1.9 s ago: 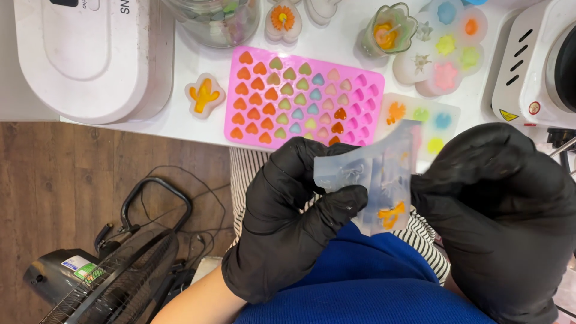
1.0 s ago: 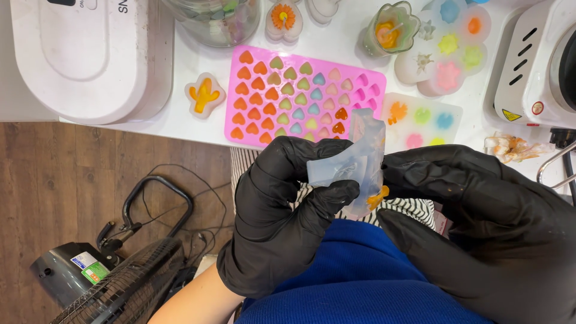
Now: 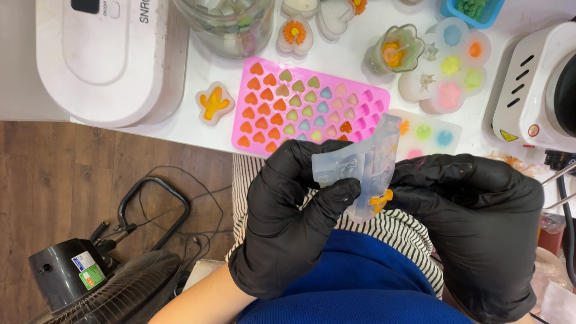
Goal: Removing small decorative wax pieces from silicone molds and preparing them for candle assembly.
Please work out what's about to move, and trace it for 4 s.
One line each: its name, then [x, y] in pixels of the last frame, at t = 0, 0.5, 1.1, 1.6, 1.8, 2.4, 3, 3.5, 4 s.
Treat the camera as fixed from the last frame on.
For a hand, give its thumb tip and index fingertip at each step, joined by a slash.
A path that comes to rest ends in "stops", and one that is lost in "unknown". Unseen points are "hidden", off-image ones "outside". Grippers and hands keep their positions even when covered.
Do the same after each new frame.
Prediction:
translucent silicone bow mold: [364, 169] [367, 170] [364, 171] [362, 172] [360, 178] [355, 186] [341, 153] [358, 161] [353, 158]
small orange wax bow: [381, 201] [381, 200] [378, 202] [376, 203] [374, 211] [368, 218] [357, 179] [367, 188] [365, 185]
left hand: [353, 192]/[339, 155] [353, 192]/[341, 155] [348, 193]/[330, 152] [348, 194]/[335, 155] [350, 196]/[343, 165] [355, 198]/[351, 171] [335, 175]/[327, 145] [347, 185]/[340, 148] [340, 182]/[329, 149]
right hand: [407, 192]/[419, 171] [403, 191]/[414, 166] [400, 192]/[406, 167] [399, 192]/[406, 169] [397, 195]/[402, 172] [391, 199]/[395, 177] [396, 196]/[403, 162] [381, 212]/[401, 173] [378, 212]/[404, 166]

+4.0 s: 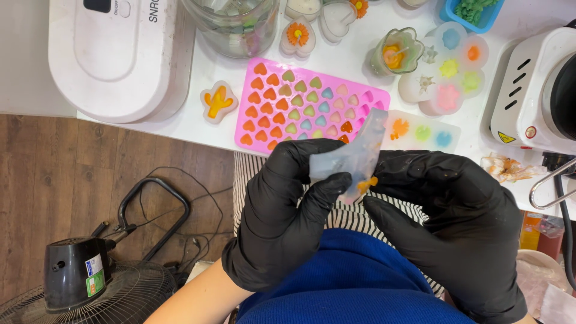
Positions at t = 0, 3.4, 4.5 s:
translucent silicone bow mold: [355, 158] [426, 220] [396, 192]
small orange wax bow: [366, 184] [461, 267] [448, 294]
curved metal tweezers: hidden outside [516, 246]
left hand: [342, 182]/[332, 150] [416, 262]/[416, 196] [425, 284]/[422, 248]
right hand: [378, 212]/[404, 167] outside [529, 207]/[530, 199]

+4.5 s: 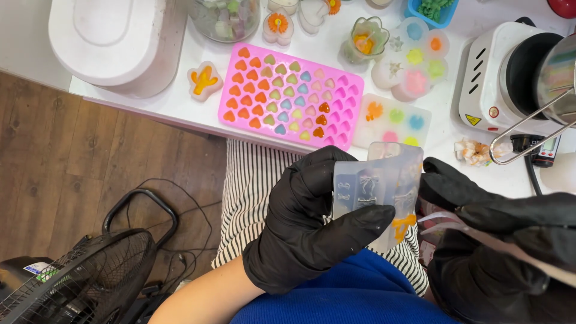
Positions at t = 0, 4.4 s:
translucent silicone bow mold: [378, 191] [371, 202]
small orange wax bow: [403, 226] [383, 229]
curved metal tweezers: [504, 248] [487, 247]
left hand: [385, 222]/[380, 191] [362, 200]/[378, 181]
right hand: [508, 208]/[508, 200] [537, 317]/[547, 288]

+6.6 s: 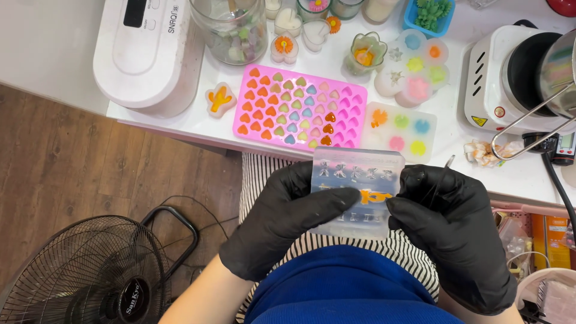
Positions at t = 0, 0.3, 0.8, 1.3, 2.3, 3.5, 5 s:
translucent silicone bow mold: [356, 191] [347, 174] [351, 175] [341, 173] [343, 168] [338, 165] [289, 147]
small orange wax bow: [373, 196] [361, 169] [366, 171] [364, 168] [369, 165] [362, 159] [296, 134]
curved metal tweezers: [439, 182] [455, 198] [483, 229] [471, 216] [465, 228] [428, 228] [425, 96]
left hand: [343, 192]/[353, 171] [349, 192]/[352, 163] [357, 197]/[357, 161] [348, 195]/[350, 166] [351, 191]/[349, 159] [347, 186]/[347, 161] [294, 164]/[287, 133]
right hand: [398, 203]/[405, 179] [466, 169]/[450, 157] [438, 211]/[478, 212] [434, 212]/[471, 202] [420, 202]/[436, 200] [393, 197]/[401, 191] [402, 83]/[373, 103]

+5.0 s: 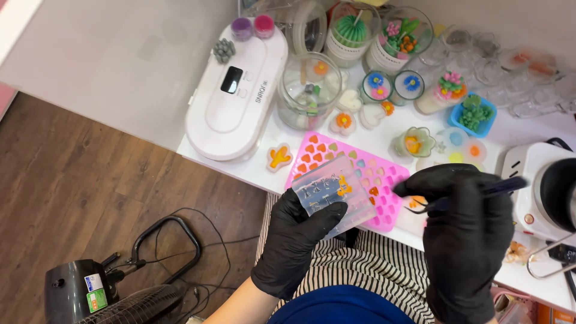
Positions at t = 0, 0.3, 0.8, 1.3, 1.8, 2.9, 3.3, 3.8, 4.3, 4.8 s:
translucent silicone bow mold: [335, 195] [311, 174] [290, 165] [291, 156] [287, 156] [247, 149] [225, 138] [217, 132] [217, 104] [217, 104]
small orange wax bow: [344, 186] [329, 169] [296, 153] hidden hidden [276, 156] [280, 157] [308, 165] [369, 239] [475, 248]
curved metal tweezers: [470, 195] [364, 165] [327, 152] [320, 147] [311, 149] [305, 152] [308, 150] [347, 159] [398, 264] outside
left hand: [338, 212]/[334, 182] [328, 196]/[318, 167] [294, 180]/[280, 155] [283, 183]/[268, 153] [278, 186]/[265, 154] [253, 164]/[243, 152] [230, 151]/[223, 145] [235, 151]/[223, 138] [364, 211]/[375, 210] [476, 243]/[479, 219]
right hand: [453, 180]/[424, 186] [330, 190]/[345, 165] [307, 169]/[306, 154] [308, 161]/[304, 151] [300, 162]/[296, 160] [295, 160]/[281, 155] [298, 157]/[284, 155] [325, 169]/[314, 160] [399, 271]/[400, 235] outside

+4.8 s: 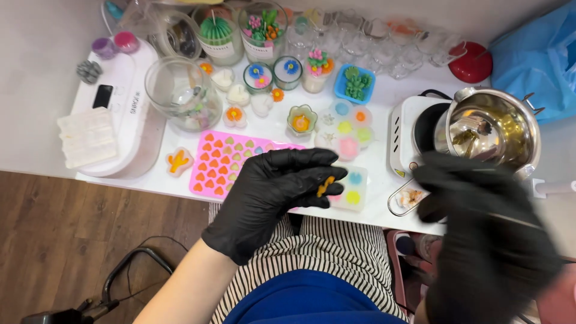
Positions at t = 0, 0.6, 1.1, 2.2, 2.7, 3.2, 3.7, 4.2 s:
small orange wax bow: [325, 185] [378, 171] [387, 167] [388, 182] [378, 169] [381, 182] [380, 181] [386, 187]
curved metal tweezers: [500, 217] [476, 202] [484, 209] [465, 186] [475, 190] [463, 202] [461, 206] [460, 201]
left hand: [316, 180]/[331, 160] [364, 170]/[368, 142] [381, 180]/[378, 143] [381, 194]/[383, 160] [370, 175]/[381, 153] [370, 175]/[377, 154] [368, 175]/[378, 156] [366, 173]/[376, 151]
right hand: [413, 206]/[422, 197] [439, 208]/[459, 200] [474, 216]/[487, 209] [453, 189]/[461, 180] [476, 195]/[473, 191] [455, 201]/[467, 189] [448, 199]/[469, 192] [458, 192]/[471, 178]

